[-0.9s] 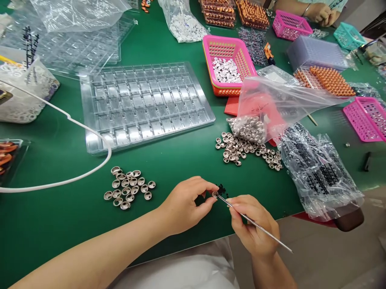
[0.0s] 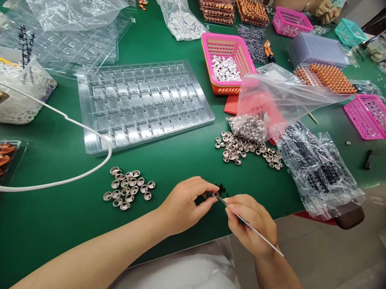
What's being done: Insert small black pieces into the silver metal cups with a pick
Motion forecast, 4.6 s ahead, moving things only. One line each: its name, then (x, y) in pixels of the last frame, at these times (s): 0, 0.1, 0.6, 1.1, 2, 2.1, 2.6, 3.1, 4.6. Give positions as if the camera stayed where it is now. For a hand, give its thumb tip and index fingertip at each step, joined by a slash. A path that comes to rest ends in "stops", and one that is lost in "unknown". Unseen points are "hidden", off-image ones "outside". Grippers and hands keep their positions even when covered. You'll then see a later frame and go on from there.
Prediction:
metal tweezers: (250, 226) (250, 226) (250, 232) (276, 247) (243, 242) (242, 242) (243, 250) (245, 253) (241, 248)
silver metal cup: (215, 195) (215, 195) (216, 195) (217, 194) (222, 216) (222, 217) (224, 225) (225, 226) (223, 224)
left hand: (214, 197)/(219, 193) (215, 197)/(220, 194) (215, 197)/(219, 194) (216, 198)/(220, 193) (226, 221)/(229, 217) (226, 221)/(230, 218) (227, 226)/(233, 224) (228, 230)/(233, 227) (223, 221)/(230, 229)
right hand: (231, 210)/(228, 209) (231, 211)/(228, 208) (231, 212)/(227, 211) (250, 218)/(243, 212) (234, 227)/(224, 220) (235, 229)/(223, 222) (244, 244)/(224, 231) (242, 246)/(224, 233) (237, 238)/(222, 231)

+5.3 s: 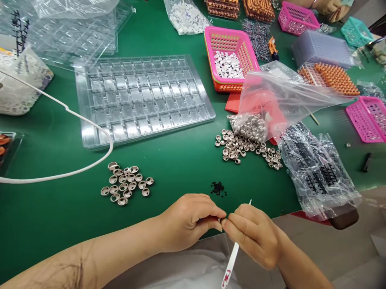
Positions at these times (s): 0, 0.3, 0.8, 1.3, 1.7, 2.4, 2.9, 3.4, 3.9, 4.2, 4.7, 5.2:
metal tweezers: (237, 245) (238, 248) (236, 241) (242, 239) (241, 241) (237, 247) (238, 251) (238, 231) (264, 195) (260, 196) (271, 215) (274, 222)
silver metal cup: (221, 221) (221, 223) (222, 217) (221, 213) (222, 216) (222, 223) (221, 224) (223, 216) (219, 207) (220, 208) (218, 204) (213, 196)
left hand: (225, 224)/(229, 221) (226, 225)/(230, 225) (223, 219)/(226, 216) (222, 220)/(224, 213) (224, 223)/(225, 214) (226, 227)/(229, 226) (225, 225)/(229, 227) (222, 219)/(226, 215) (220, 212)/(221, 205) (221, 213)/(222, 207) (219, 209)/(221, 204) (213, 200)/(217, 195)
right hand: (241, 239)/(221, 226) (240, 243)/(219, 229) (238, 235)/(221, 223) (230, 219)/(228, 216) (231, 221)/(225, 220) (241, 242)/(219, 228) (237, 241)/(219, 230) (232, 223)/(229, 215) (263, 202)/(259, 195) (260, 203)/(260, 195) (263, 206)/(272, 192) (252, 212)/(248, 205)

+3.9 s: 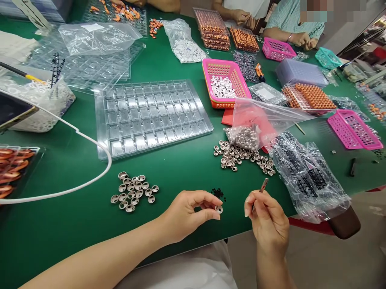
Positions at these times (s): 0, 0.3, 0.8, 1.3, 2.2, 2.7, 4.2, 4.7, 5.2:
metal tweezers: (258, 197) (255, 198) (265, 215) (267, 220) (248, 216) (247, 217) (257, 199) (248, 197) (256, 209)
silver metal cup: (219, 210) (220, 210) (218, 207) (213, 200) (214, 200) (215, 200) (171, 195) (170, 191) (170, 191)
left hand: (220, 215)/(221, 209) (221, 216)/(221, 210) (219, 212)/(221, 208) (213, 205)/(217, 201) (213, 204)/(216, 201) (214, 204)/(215, 202) (168, 193)/(170, 188) (215, 172)/(217, 171) (221, 171)/(220, 172)
right hand: (258, 204)/(253, 196) (256, 206)/(254, 197) (258, 207)/(265, 194) (248, 213)/(245, 206) (228, 211)/(230, 207) (227, 210)/(227, 206) (256, 200)/(274, 180) (244, 200)/(245, 184) (249, 207)/(249, 198)

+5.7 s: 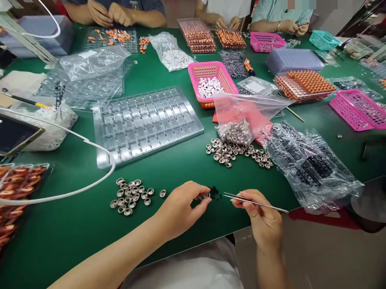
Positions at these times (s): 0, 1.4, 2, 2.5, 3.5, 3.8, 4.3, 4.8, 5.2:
metal tweezers: (256, 203) (249, 205) (247, 208) (248, 208) (243, 208) (243, 207) (245, 211) (244, 213) (241, 215)
right hand: (245, 204)/(242, 197) (234, 203)/(232, 198) (230, 205)/(230, 200) (232, 205)/(233, 201) (227, 207)/(227, 201) (226, 206)/(227, 200) (228, 207)/(229, 202) (226, 210)/(226, 203) (224, 210)/(224, 204)

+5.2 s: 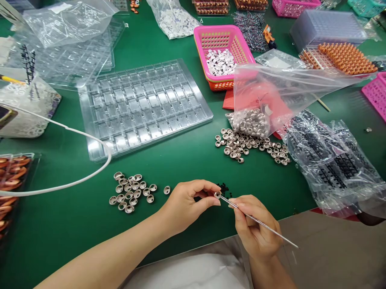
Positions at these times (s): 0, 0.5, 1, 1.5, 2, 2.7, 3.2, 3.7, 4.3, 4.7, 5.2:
metal tweezers: (258, 222) (258, 223) (259, 221) (257, 225) (258, 228) (267, 205) (287, 211) (261, 215) stops
right hand: (236, 211)/(239, 208) (235, 212)/(239, 209) (235, 210)/(239, 208) (235, 212)/(238, 209) (236, 214)/(240, 212) (265, 218)/(272, 185) (273, 211)/(261, 193) (236, 207)/(240, 201) stops

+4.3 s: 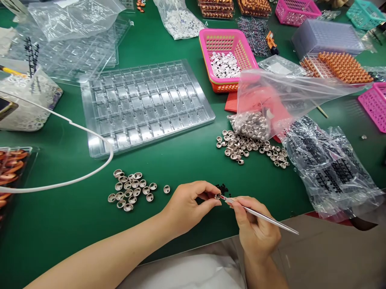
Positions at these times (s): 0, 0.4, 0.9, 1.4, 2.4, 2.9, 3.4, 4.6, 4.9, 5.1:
metal tweezers: (259, 215) (259, 215) (259, 215) (258, 217) (279, 226) (250, 247) (243, 248) (239, 254) stops
silver metal cup: (218, 197) (218, 197) (218, 197) (218, 198) (219, 199) (223, 211) (223, 215) stops
left hand: (219, 200)/(221, 197) (218, 200)/(221, 198) (219, 200)/(220, 198) (218, 201)/(220, 198) (222, 204)/(221, 198) (225, 218)/(228, 212) (227, 223)/(231, 215) stops
right hand: (234, 206)/(238, 203) (234, 206)/(238, 203) (234, 206)/(237, 204) (234, 206)/(236, 205) (260, 216)/(254, 212) (235, 219)/(228, 218) (234, 223)/(225, 221) (239, 231)/(225, 223) (241, 234)/(225, 222) (242, 236)/(224, 223)

